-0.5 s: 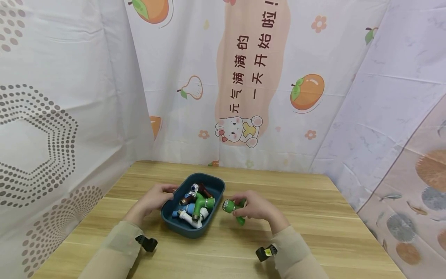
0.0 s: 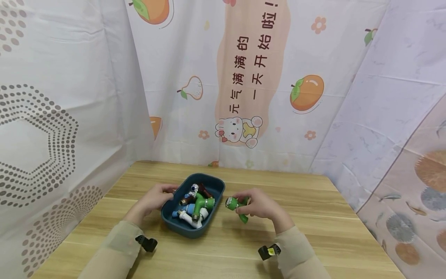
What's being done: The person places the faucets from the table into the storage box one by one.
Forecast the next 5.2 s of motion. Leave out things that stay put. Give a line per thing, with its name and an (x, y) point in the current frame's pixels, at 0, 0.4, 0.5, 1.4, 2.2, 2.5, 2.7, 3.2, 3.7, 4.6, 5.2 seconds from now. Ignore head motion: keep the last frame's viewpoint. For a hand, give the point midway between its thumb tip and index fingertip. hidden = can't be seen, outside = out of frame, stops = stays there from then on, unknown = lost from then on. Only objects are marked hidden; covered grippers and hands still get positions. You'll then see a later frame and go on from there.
green plastic faucet: (238, 205) (238, 205) (238, 205) (237, 201) (235, 194) (232, 190) (229, 188) (223, 184) (219, 181) (213, 180) (209, 183)
right hand: (232, 208) (232, 208) (232, 208) (232, 204) (228, 197) (225, 193) (222, 190) (217, 185) (212, 181) (206, 179) (204, 183)

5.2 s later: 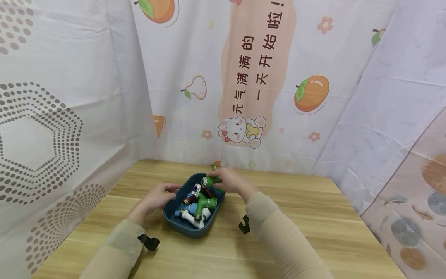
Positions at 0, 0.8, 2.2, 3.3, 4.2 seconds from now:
green plastic faucet: (213, 183) (210, 190) (210, 195) stops
left hand: (175, 193) (175, 193) (175, 192) (174, 175) (171, 168)
right hand: (207, 183) (206, 187) (209, 184) (223, 167) (255, 168)

